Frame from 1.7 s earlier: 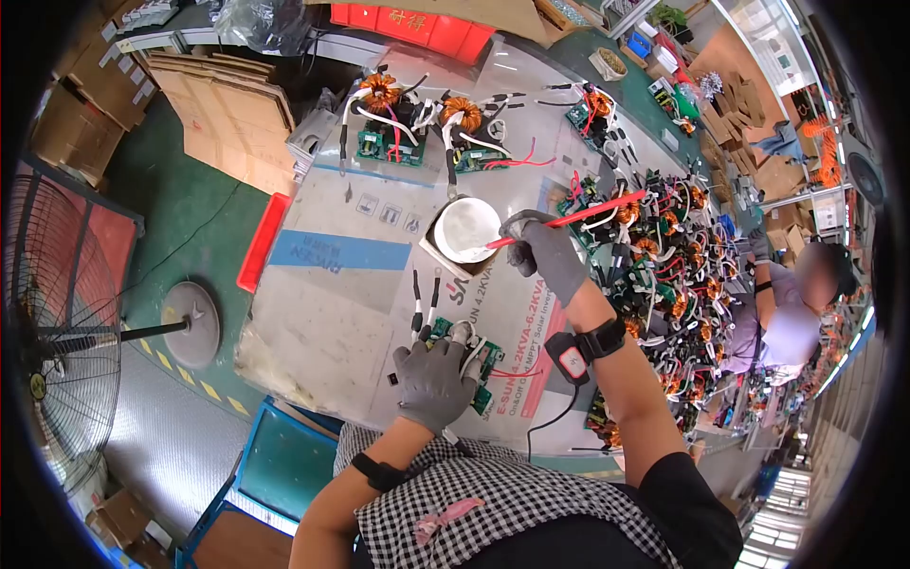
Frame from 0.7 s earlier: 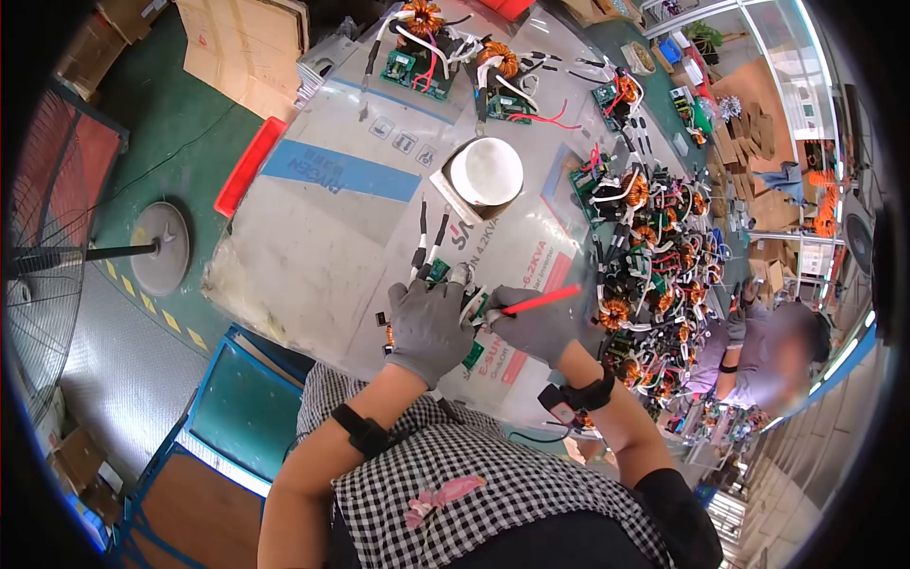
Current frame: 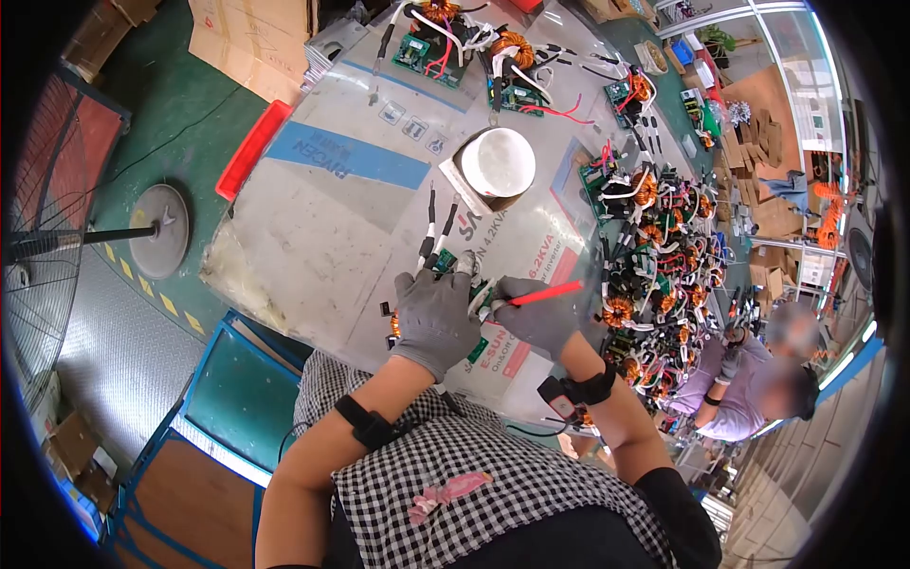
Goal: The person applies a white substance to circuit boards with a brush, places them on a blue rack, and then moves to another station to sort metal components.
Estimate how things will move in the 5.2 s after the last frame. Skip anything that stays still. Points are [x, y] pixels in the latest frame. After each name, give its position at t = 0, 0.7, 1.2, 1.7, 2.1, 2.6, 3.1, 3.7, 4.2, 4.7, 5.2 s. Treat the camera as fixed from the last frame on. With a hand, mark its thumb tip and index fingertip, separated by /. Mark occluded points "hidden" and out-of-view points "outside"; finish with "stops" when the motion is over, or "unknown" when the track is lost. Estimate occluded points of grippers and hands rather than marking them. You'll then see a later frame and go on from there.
red-handled brush: [535, 297] [554, 294] [608, 319] [576, 315] [588, 325] [552, 329] [542, 329] [553, 340] [658, 427] [649, 429] [648, 331]
green circuit board with copper coil: [444, 307] [445, 308] [473, 315] [499, 329] [516, 329] [517, 350] [514, 353] [519, 361] [587, 339] [627, 347] [627, 347]
green circuit board with copper coil: [431, 40] [431, 40] [431, 40] [431, 40] [431, 40] [431, 40] [431, 40] [431, 40] [431, 40] [441, 42] [416, 77]
left hand: [463, 316]/[464, 261] [467, 317]/[462, 259] [462, 367]/[467, 319] [467, 371]/[473, 333] [498, 323]/[500, 307] [492, 369]/[489, 353] [479, 371]/[485, 348] [482, 396]/[493, 348] [555, 382]/[572, 328] [463, 27]/outside [418, 51]/[427, 9]
right hand: [497, 306]/[498, 303] [515, 296]/[515, 296] [567, 301]/[559, 289] [547, 289]/[543, 282] [564, 303]/[558, 295] [528, 318]/[522, 314] [521, 319]/[514, 313] [535, 327]/[531, 323] [658, 403]/[662, 396] [646, 402]/[652, 392] [631, 302]/[629, 285]

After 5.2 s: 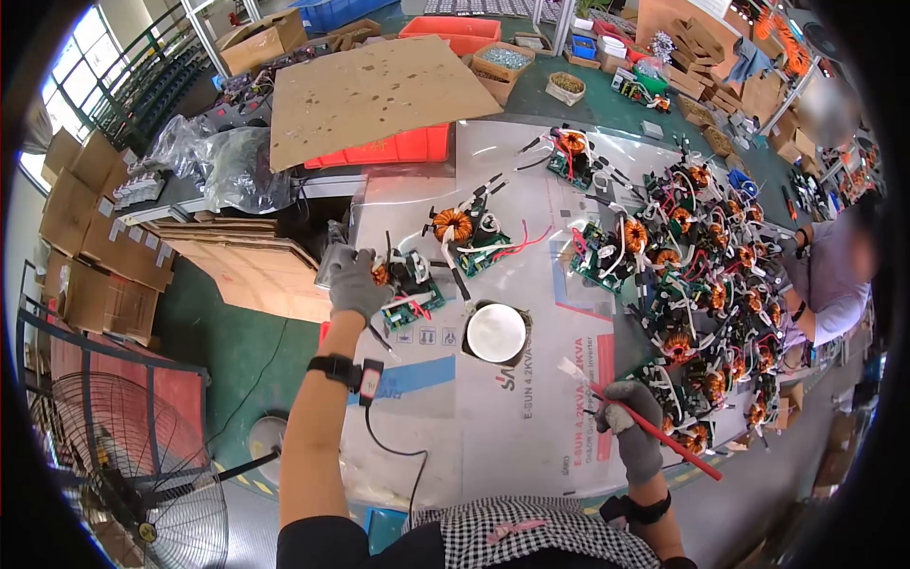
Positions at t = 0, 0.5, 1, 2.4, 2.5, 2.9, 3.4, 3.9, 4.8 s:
red-handled brush: [641, 420] [597, 383] [582, 337] [507, 439] [506, 436] [510, 434] [501, 445] [505, 427] [566, 427]
green circuit board with copper coil: [404, 289] [437, 441] [463, 450] [465, 449] [465, 448] [464, 447] [463, 448] [464, 448] [469, 454]
left hand: [385, 292]/[368, 253] [472, 469]/[428, 413] [454, 465]/[445, 425] [458, 457]/[436, 427] [458, 456]/[435, 427] [460, 455]/[435, 426] [462, 457]/[431, 426] [462, 455]/[431, 423] [490, 488]/[474, 454]
right hand: [616, 409]/[612, 393] [564, 372]/[551, 368] [535, 349]/[529, 347] [479, 448]/[479, 446] [476, 453]/[477, 449] [475, 450]/[479, 447] [472, 452]/[477, 452] [477, 436]/[482, 433] [530, 425]/[522, 422]

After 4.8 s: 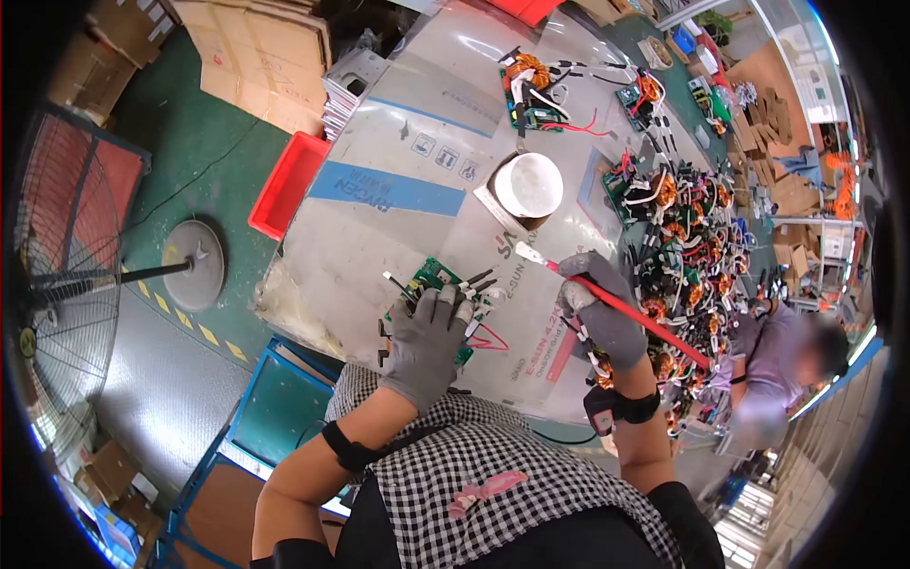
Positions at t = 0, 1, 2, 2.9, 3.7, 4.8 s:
red-handled brush: [611, 302] [536, 307] [655, 391] [674, 376] [649, 354] [590, 301]
green circuit board with copper coil: [438, 310] [450, 321] [508, 302] [590, 262] stops
green circuit board with copper coil: [532, 92] [532, 92] [532, 92] [536, 101] [370, 280] [381, 292]
left hand: [460, 358]/[460, 307] [458, 352]/[482, 325] [518, 361]/[531, 288] [524, 100]/[547, 62] [432, 308]/[382, 223] [375, 306]/[330, 262]
right hand: [570, 286]/[562, 279] [505, 293]/[501, 293] [648, 369]/[647, 361] [670, 359]/[671, 351] [629, 332]/[626, 324] [546, 265]/[541, 251]

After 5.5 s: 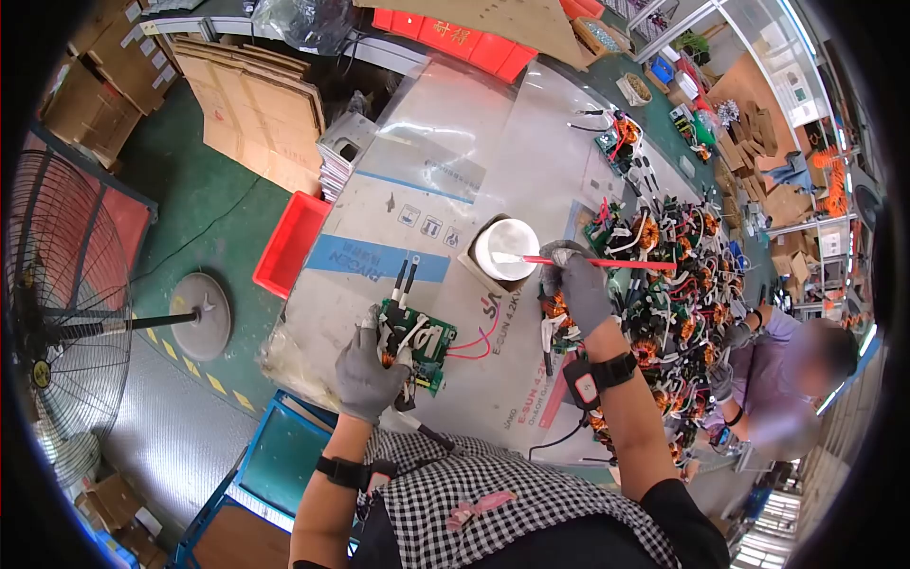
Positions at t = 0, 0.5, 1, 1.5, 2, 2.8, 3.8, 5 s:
red-handled brush: [590, 262] [602, 292] [468, 343] [476, 332] [486, 319] [549, 320] [538, 344] [508, 342]
left hand: [400, 353]/[372, 307] [399, 361]/[370, 310] [397, 362]/[367, 314] [397, 363]/[367, 318] [399, 363]/[369, 319] [406, 363]/[378, 318] [413, 318]/[396, 302] [395, 311]/[386, 297]
right hand: [559, 255]/[544, 257] [560, 284]/[544, 284] [435, 352]/[440, 350] [432, 349]/[440, 348] [449, 329]/[457, 329] [502, 319]/[493, 315] [488, 334]/[485, 329] [459, 329]/[459, 327]

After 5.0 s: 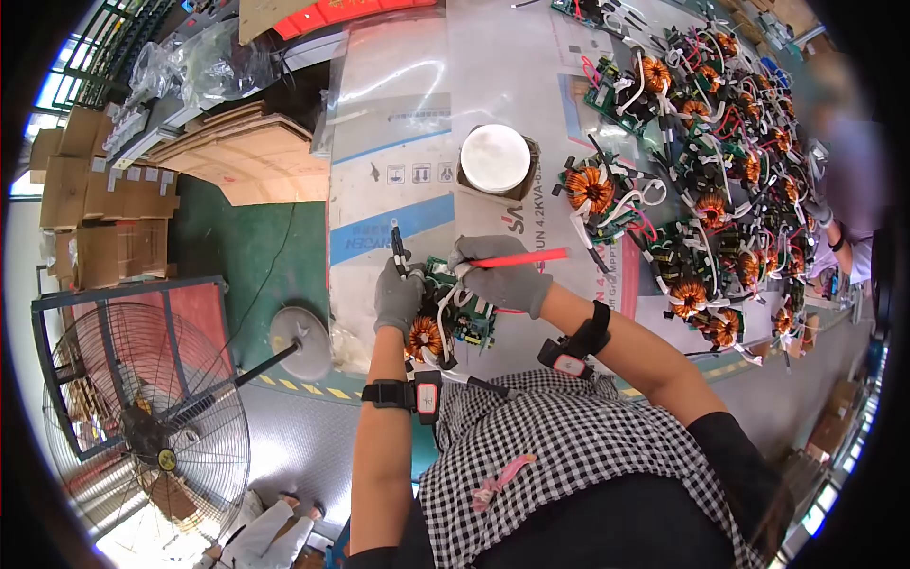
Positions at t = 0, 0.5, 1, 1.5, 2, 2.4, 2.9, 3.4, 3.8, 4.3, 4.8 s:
red-handled brush: [509, 260] [662, 270] [789, 343] [699, 296] [490, 220] [441, 229] [409, 161] stops
green circuit board with copper coil: [449, 310] [459, 311] [607, 280] [607, 280] [607, 280] [607, 280] [607, 280] [607, 280] [607, 280] [607, 280] hidden
white tub of paste in a cardboard holder: [496, 159] [496, 159] [496, 159] [479, 173] [404, 259] [402, 248] [393, 213] stops
left hand: [416, 268]/[408, 258] [450, 355]/[417, 299] [558, 305]/[544, 277] [473, 234]/[470, 221] [411, 314]/[410, 298] [418, 303]/[416, 281] [453, 278]/[419, 254] [500, 273]/[481, 254] [488, 279]/[468, 259] [517, 458]/[498, 458] outside
right hand: [459, 266]/[461, 262] [617, 254]/[607, 244] [778, 327]/[779, 313] [695, 260]/[706, 237] [474, 245]/[469, 231] [449, 267]/[426, 241] [694, 250]/[685, 214] [657, 29]/[654, 11] [621, 29]/[611, 9] [750, 514]/[741, 484] [708, 566]/[688, 567]

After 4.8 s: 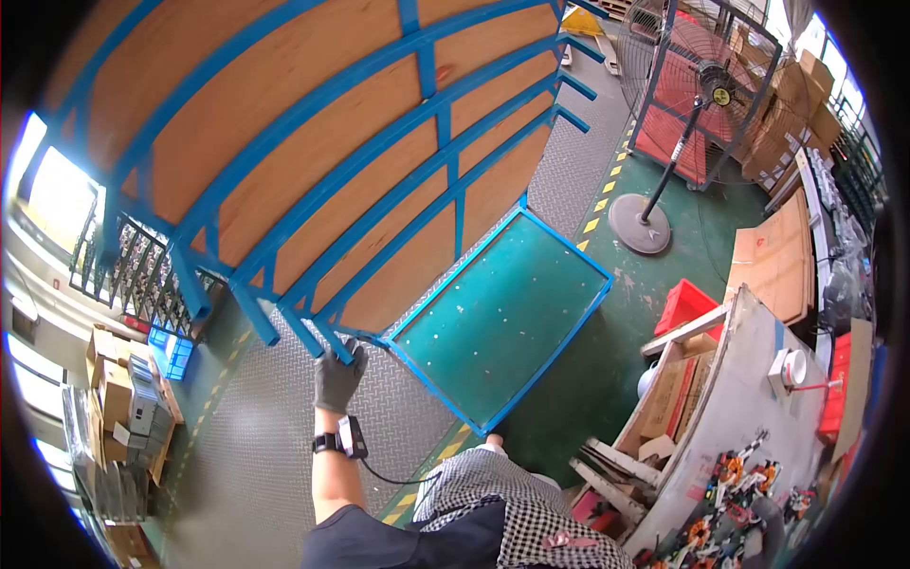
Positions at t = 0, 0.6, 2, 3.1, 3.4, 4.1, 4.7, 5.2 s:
blue-framed hinged rack shelf: [458, 235] [456, 353] hidden hidden hidden hidden hidden hidden
blue-framed hinged rack shelf: [444, 125] [444, 125] [485, 281] hidden hidden hidden hidden hidden
blue-framed hinged rack shelf: [427, 68] [427, 68] [250, 210] [147, 409] [147, 409] hidden hidden hidden
blue-framed hinged rack shelf: [408, 14] [408, 14] [408, 14] [271, 84] [274, 190] [230, 407] hidden hidden
blue-framed hinged rack shelf: outside outside outside outside outside [228, 233] hidden hidden
blue-framed hinged rack shelf: hidden hidden hidden hidden hidden hidden [76, 275] [172, 289]
left hand: [354, 349]/[355, 347] [438, 442]/[435, 441] [151, 299]/[192, 293] unknown
right hand: [753, 533]/[759, 507] outside [406, 451]/[421, 447] outside unknown

